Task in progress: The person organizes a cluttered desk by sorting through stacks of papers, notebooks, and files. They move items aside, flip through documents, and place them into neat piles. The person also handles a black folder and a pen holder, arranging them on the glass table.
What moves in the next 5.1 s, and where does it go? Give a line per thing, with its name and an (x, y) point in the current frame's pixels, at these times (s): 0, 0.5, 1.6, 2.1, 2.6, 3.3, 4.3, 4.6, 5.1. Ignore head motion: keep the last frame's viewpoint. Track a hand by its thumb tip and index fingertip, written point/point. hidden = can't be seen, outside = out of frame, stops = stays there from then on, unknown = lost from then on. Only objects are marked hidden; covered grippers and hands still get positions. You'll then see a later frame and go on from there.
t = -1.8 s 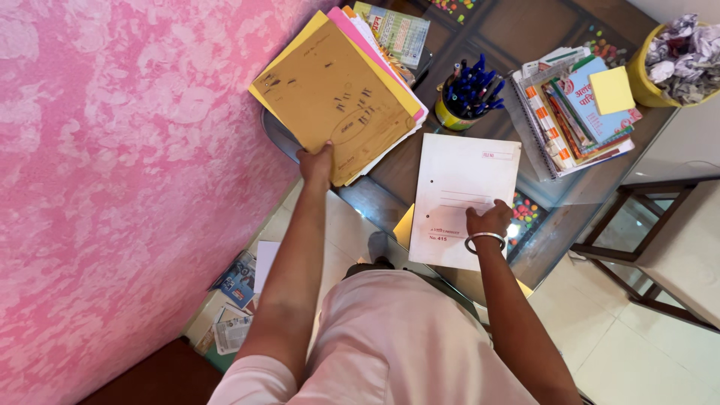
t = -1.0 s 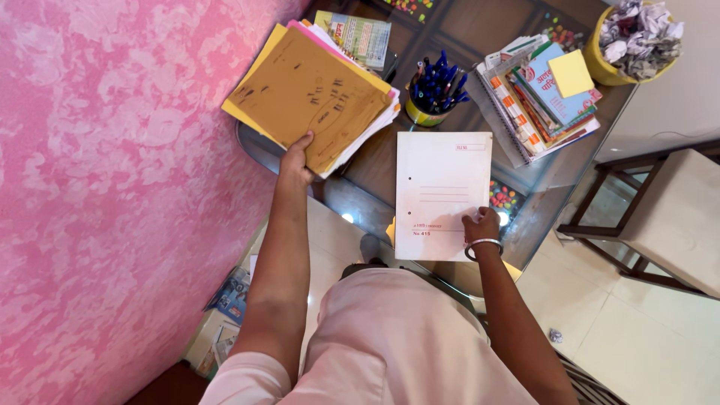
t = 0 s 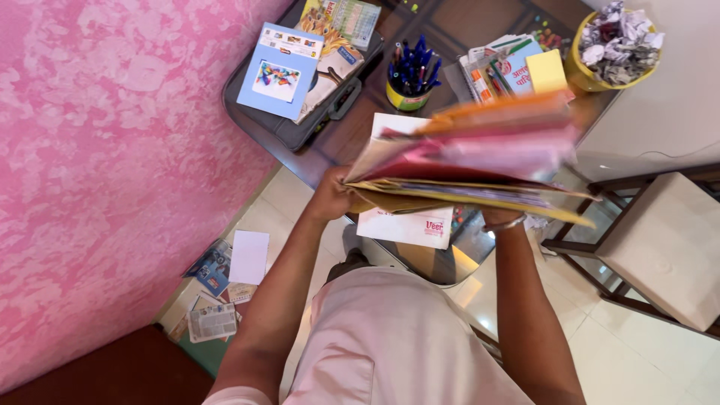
stack of brown and yellow folders: (467, 163) (455, 195) (414, 176) (407, 182) (403, 169) stops
light blue booklet with papers: (280, 73) (280, 73) (280, 73) (280, 73) (273, 53) (306, 55) (310, 103) (288, 75) (430, 171)
yellow and green booklet: (342, 21) (342, 21) (342, 21) (342, 21) (342, 21) (342, 21) (319, 47) (324, 97) (421, 179)
left hand: (374, 191)/(377, 176) (402, 197)/(402, 181) (385, 250)/(365, 191) (346, 164)/(332, 159) (283, 88)/(239, 61) (289, 63)/(271, 31) (282, 55)/(277, 47) (279, 113)/(293, 105) (413, 170)/(420, 159)
right hand: (471, 182)/(480, 163) (477, 211)/(486, 196) (416, 250)/(457, 204) (415, 217)/(452, 177) (378, 149)/(385, 131) (329, 90)/(339, 89) (337, 93)/(332, 93) (327, 112)/(330, 106) (432, 189)/(427, 167)

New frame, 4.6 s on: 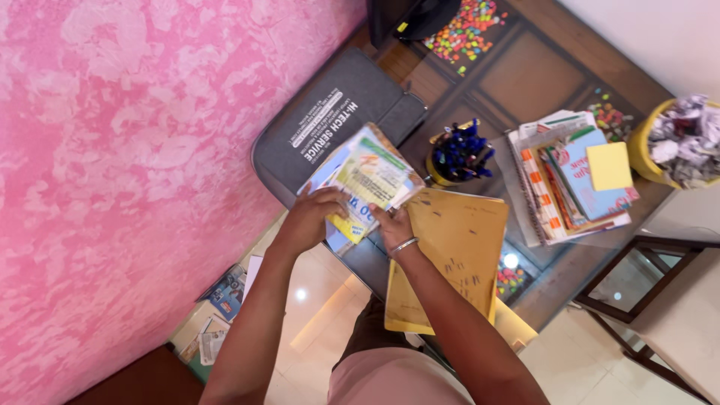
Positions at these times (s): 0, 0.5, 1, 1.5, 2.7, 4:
light blue booklet with papers: (338, 180) (492, 320) (625, 295) (544, 246) (509, 237) hidden
yellow and green booklet: (369, 189) (470, 303) (564, 320) (516, 286) (502, 273) hidden
stack of books with yellow sticky pad: (579, 180) (579, 180) (579, 180) (579, 180) (584, 196) (501, 260)
left hand: (327, 222)/(343, 216) (476, 323)/(484, 312) (582, 376)/(565, 348) (523, 302)/(505, 275) (598, 195)/(546, 213) (507, 271)/(452, 252)
right hand: (372, 208)/(375, 198) (491, 332)/(487, 304) (628, 355)/(607, 324) (583, 277)/(605, 255) (590, 202)/(594, 189) (512, 263)/(504, 259)

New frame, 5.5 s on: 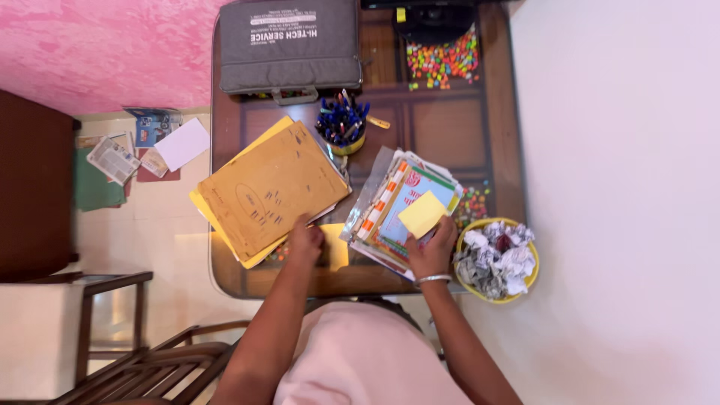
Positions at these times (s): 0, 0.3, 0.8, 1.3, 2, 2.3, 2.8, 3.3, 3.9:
stack of brown and yellow folders: (272, 191) (267, 196) (253, 165) (243, 155) (239, 143) (230, 142) (205, 126) (369, 80) (498, 79)
stack of books with yellow sticky pad: (412, 210) (407, 211) (411, 201) (408, 194) stops
left hand: (307, 205)/(312, 208) (286, 211)/(299, 208) (261, 187)/(262, 191) (255, 180)/(258, 180) (252, 173)/(259, 175) (242, 170)/(249, 173) (214, 147)/(210, 143) (329, 128)/(324, 99) (452, 106)/(427, 84)
right hand: (410, 234)/(444, 214) (405, 228)/(430, 204) (385, 231)/(403, 214) (372, 226)/(381, 213) (346, 219)/(353, 206) (361, 227)/(368, 215) (364, 213)/(368, 203) (480, 169)/(459, 141) (507, 133)/(504, 135)

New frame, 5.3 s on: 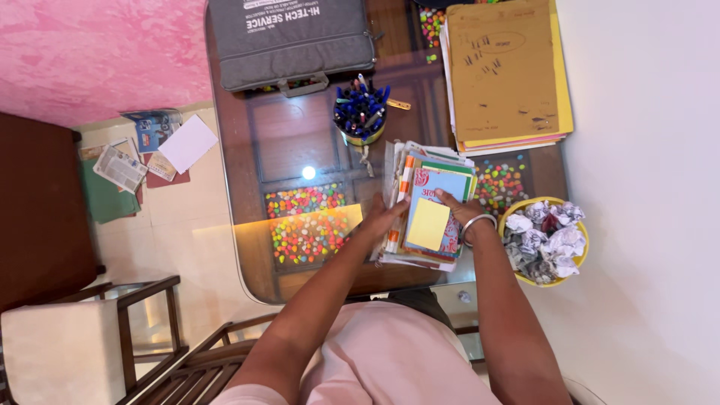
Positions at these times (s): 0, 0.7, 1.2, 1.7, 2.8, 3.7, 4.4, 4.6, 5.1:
stack of books with yellow sticky pad: (430, 211) (423, 201) (524, 58) (507, 48) (501, 33) stops
stack of newspapers and spiral notebook: (394, 186) (383, 180) (455, 61) (445, 44) (461, 40) stops
grey Hi-Tech Service laptop sleeve: (292, 37) (292, 37) (292, 37) (292, 37) (292, 37) (292, 37) outside (296, 5) (269, 70)
left hand: (407, 200)/(390, 195) (396, 205)/(398, 190) (485, 70)/(483, 59) (474, 63)/(452, 64) (342, 164)/(349, 163) (195, 140)/(202, 137) outside outside (229, 102)/(231, 98)
right hand: (437, 193)/(444, 199) (436, 182)/(443, 185) (538, 30)/(537, 43) (513, 23)/(533, 20) (454, 231)/(440, 210) (323, 205)/(311, 191) (282, 68)/(289, 65) (296, 70)/(309, 72) (308, 122)/(333, 106)

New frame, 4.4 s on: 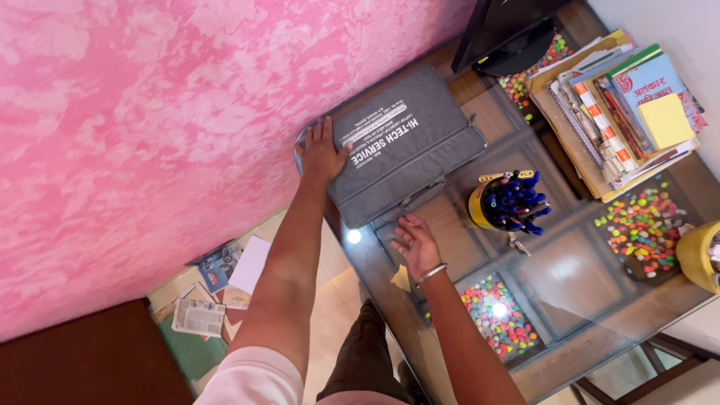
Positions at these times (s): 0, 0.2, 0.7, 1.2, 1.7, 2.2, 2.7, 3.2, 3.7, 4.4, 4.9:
grey Hi-Tech Service laptop sleeve: (394, 144) (402, 159) (394, 226) (438, 317) (500, 362) stops
black computer monitor: (506, 28) (506, 28) (506, 28) (506, 28) (506, 28) (506, 28) (506, 28) (564, 33) (526, 55) (418, 81) (405, 100)
left hand: (351, 144)/(326, 114) (364, 170)/(334, 136) (374, 279)/(362, 267) (432, 386)/(411, 392) (449, 395)/(445, 392) (409, 257)/(414, 252) (420, 181)/(423, 178) (496, 72)/(499, 16) (456, 109)/(460, 55) (327, 149)/(335, 90) (312, 164)/(314, 122)
right hand: (413, 226)/(409, 216) (416, 218)/(420, 210) (437, 261)/(456, 237) (502, 349)/(507, 326) (533, 379)/(542, 370) (484, 310)/(481, 299) (498, 230)/(498, 216) (499, 98)/(513, 79) (475, 109)/(482, 95) (382, 135)/(374, 116) (352, 166)/(356, 144)

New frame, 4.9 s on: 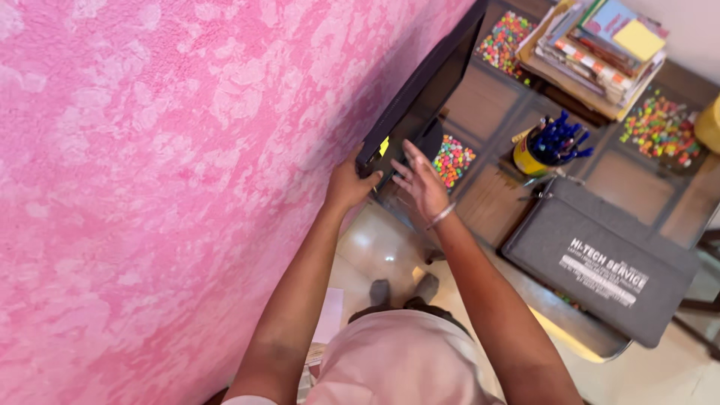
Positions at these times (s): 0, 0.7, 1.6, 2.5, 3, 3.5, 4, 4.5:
stack of brown and yellow folders: (568, 84) (568, 84) (568, 84) (568, 84) (584, 72) (579, 44) (586, 33) (630, 30)
stack of books with yellow sticky pad: (613, 39) (613, 39) (613, 39) (613, 39) (653, 26) outside outside outside
stack of newspapers and spiral notebook: (577, 68) (577, 68) (577, 68) (577, 68) (601, 59) (590, 33) (590, 19) (634, 10)
black computer monitor: (425, 90) (443, 124) stops
left hand: (376, 177)/(361, 143) (547, 267)/(555, 242) (665, 249)/(663, 225) (655, 155)/(631, 142) (659, 105)/(621, 78) (640, 86)/(595, 60) (629, 81)/(588, 59) (670, 153)/(668, 147)
right hand: (420, 158)/(405, 143) (700, 298)/(652, 262) outside (672, 123)/(646, 125) (686, 74)/(647, 84) (656, 50)/(617, 66) (617, 51)/(599, 64) (606, 140)/(584, 144)

